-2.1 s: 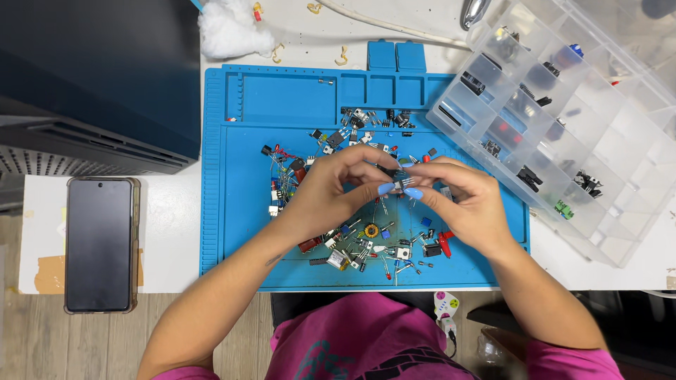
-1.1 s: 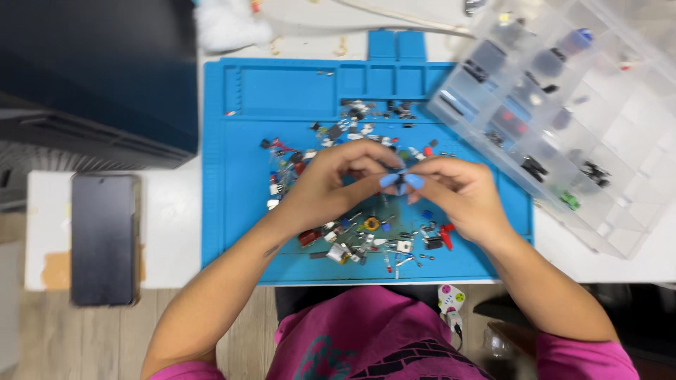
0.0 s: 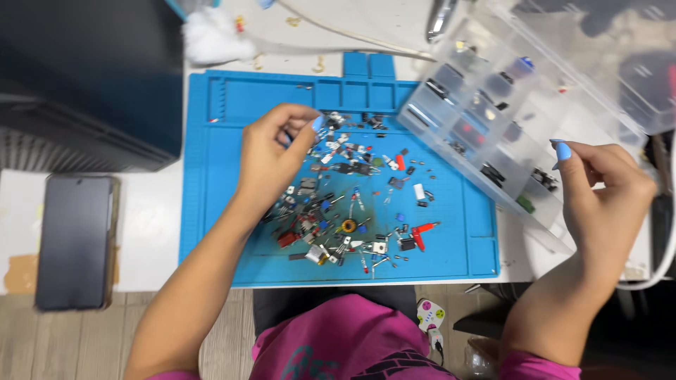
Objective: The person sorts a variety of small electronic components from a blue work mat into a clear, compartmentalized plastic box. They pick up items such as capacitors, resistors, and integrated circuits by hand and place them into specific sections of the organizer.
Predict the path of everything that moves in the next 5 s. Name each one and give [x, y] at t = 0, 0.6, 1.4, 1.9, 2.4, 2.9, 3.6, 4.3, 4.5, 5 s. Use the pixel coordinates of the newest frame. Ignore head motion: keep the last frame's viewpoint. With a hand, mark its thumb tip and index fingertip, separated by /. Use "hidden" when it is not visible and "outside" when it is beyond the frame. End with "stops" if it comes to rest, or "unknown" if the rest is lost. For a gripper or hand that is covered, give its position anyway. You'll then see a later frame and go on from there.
black transistor with metal tab: hidden hidden [366, 161] [379, 162] [399, 168] [568, 171] hidden hidden hidden hidden
left hand: [315, 124]/[319, 119] [318, 142]/[321, 135] [334, 151]/[337, 148] [344, 153]/[351, 156] [337, 163]/[342, 151] [334, 162]/[335, 149] [340, 159]/[339, 159] [362, 166]/[370, 168] [358, 168]/[361, 166] [358, 164]/[362, 157]
right hand: [562, 147]/[559, 147] [362, 154]/[356, 136] [370, 157]/[363, 148] [390, 157]/[381, 156] [411, 165]/[405, 159] [574, 160]/[584, 153] [501, 156]/[493, 157] [361, 187]/[359, 155] [367, 182]/[361, 157] [365, 178]/[365, 155]

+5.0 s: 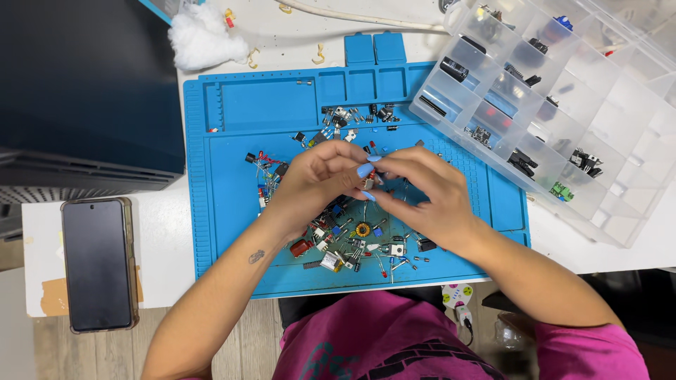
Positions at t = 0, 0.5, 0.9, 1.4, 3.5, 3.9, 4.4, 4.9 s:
small red LED: [373, 176] [383, 186] [385, 196] hidden hidden hidden hidden hidden
left hand: [367, 172]/[372, 162] [376, 200]/[378, 158] [370, 209]/[377, 174] [355, 217]/[363, 188] [298, 223]/[294, 232] [289, 210]/[282, 209] [273, 166]/[276, 159] [300, 175]/[292, 161]
right hand: [375, 186]/[373, 163] [383, 188]/[385, 173] [383, 202]/[393, 180] [389, 207]/[400, 185] outside [485, 213]/[491, 219] [398, 215]/[397, 203] [393, 186]/[390, 181]

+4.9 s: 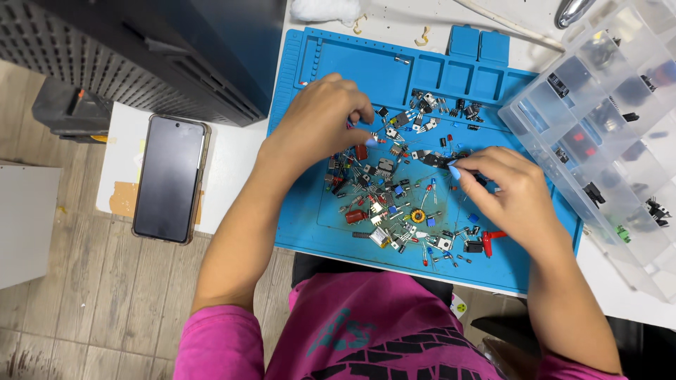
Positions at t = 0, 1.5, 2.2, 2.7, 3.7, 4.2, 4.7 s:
small red LED: hidden [458, 197] [583, 196] outside hidden hidden hidden
left hand: [369, 140]/[366, 125] [453, 185]/[465, 195] [427, 152]/[429, 151] [359, 158]/[356, 155] [415, 142]/[419, 139] [355, 178]/[359, 170] [353, 227]/[350, 198]
right hand: [460, 172]/[457, 168] [453, 206]/[472, 188] [575, 207]/[593, 190] outside outside [637, 213]/[632, 200] [507, 254]/[506, 245]

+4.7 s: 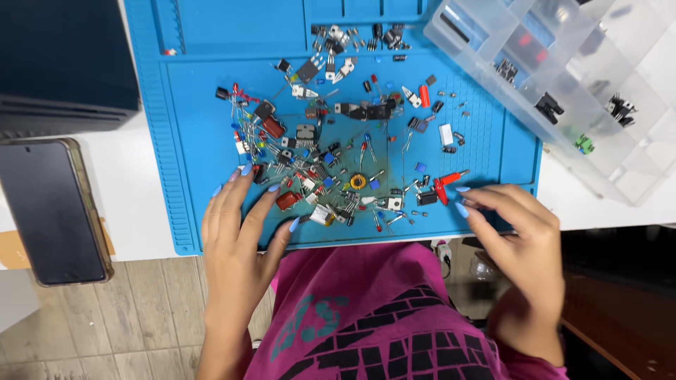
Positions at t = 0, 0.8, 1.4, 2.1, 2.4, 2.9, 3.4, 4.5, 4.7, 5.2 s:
black rectangular box capacitor: [427, 197] [427, 197] [418, 192] [416, 192] [418, 196] [435, 187] [432, 190] [428, 234] [427, 228] hidden
left hand: [290, 222]/[276, 192] [334, 218]/[313, 188] [380, 217]/[375, 210] [377, 214]/[374, 208] [377, 215]/[372, 211] [379, 215]/[374, 212] [381, 216]/[377, 210] [422, 240]/[424, 217] [417, 239]/[424, 215] [381, 240]/[396, 230]
right hand: [468, 207]/[465, 197] [425, 201]/[428, 189] [425, 203]/[427, 189] [430, 213]/[423, 196] [418, 212]/[425, 190] [447, 184]/[446, 181] [436, 195]/[440, 187] [442, 232]/[443, 222] [440, 234]/[445, 218] [437, 232]/[435, 228]

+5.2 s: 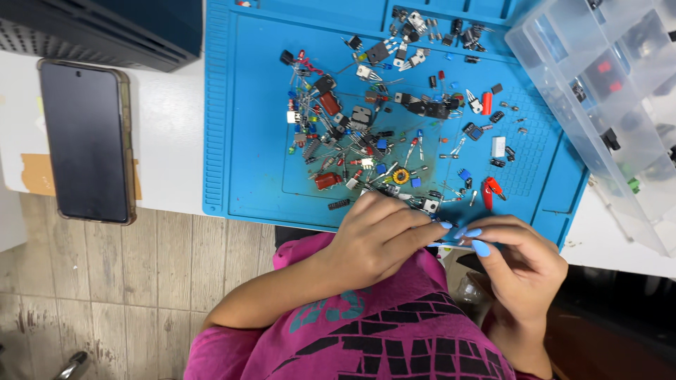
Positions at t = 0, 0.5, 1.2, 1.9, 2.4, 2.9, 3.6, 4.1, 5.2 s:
silver-backed power transistor: [431, 206] [431, 206] [431, 206] [431, 206] [431, 206] [431, 206] [431, 206] [428, 205] [477, 226]
left hand: [425, 236]/[443, 228] [362, 218]/[366, 209] [294, 167]/[294, 170] [317, 193]/[318, 178] [334, 195]/[335, 181] [403, 214]/[406, 202] [413, 204]/[419, 198] [422, 210]/[419, 193] [452, 234]/[463, 221]
right hand: [475, 240]/[473, 235] [471, 232]/[469, 229] [462, 230]/[465, 227] [490, 295]/[471, 260] [500, 350]/[495, 354] outside outside/[492, 376] [539, 247]/[528, 236] [506, 230]/[499, 223]

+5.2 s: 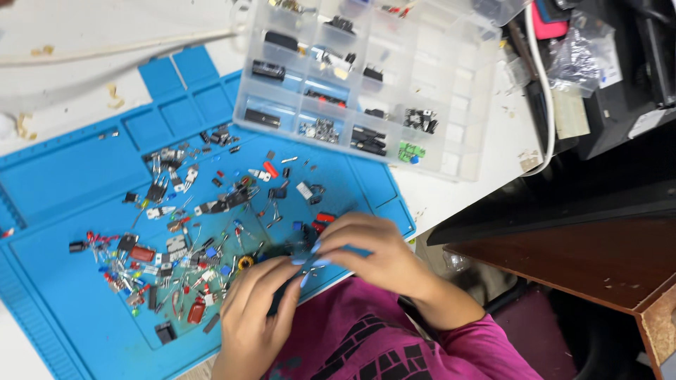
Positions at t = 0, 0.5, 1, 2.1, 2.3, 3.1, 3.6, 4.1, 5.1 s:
silver-backed power transistor: [309, 261] [403, 115] hidden hidden hidden hidden hidden hidden hidden
black power transistor: hidden hidden hidden [218, 210] [229, 212] [425, 113] hidden hidden hidden
left hand: [298, 280]/[298, 265] [256, 288]/[256, 278] [185, 246]/[177, 239] [205, 224]/[213, 209] [224, 230]/[224, 194] [147, 202]/[144, 192] [100, 193]/[103, 180] [170, 196]/[152, 192] [207, 221]/[218, 209]
right hand: [323, 253]/[320, 249] [419, 114]/[418, 113] [391, 125]/[394, 130] [235, 220]/[214, 194] [236, 217]/[229, 200] [437, 106]/[438, 109] [402, 105]/[397, 104] [230, 198]/[220, 199] [229, 205]/[213, 205]

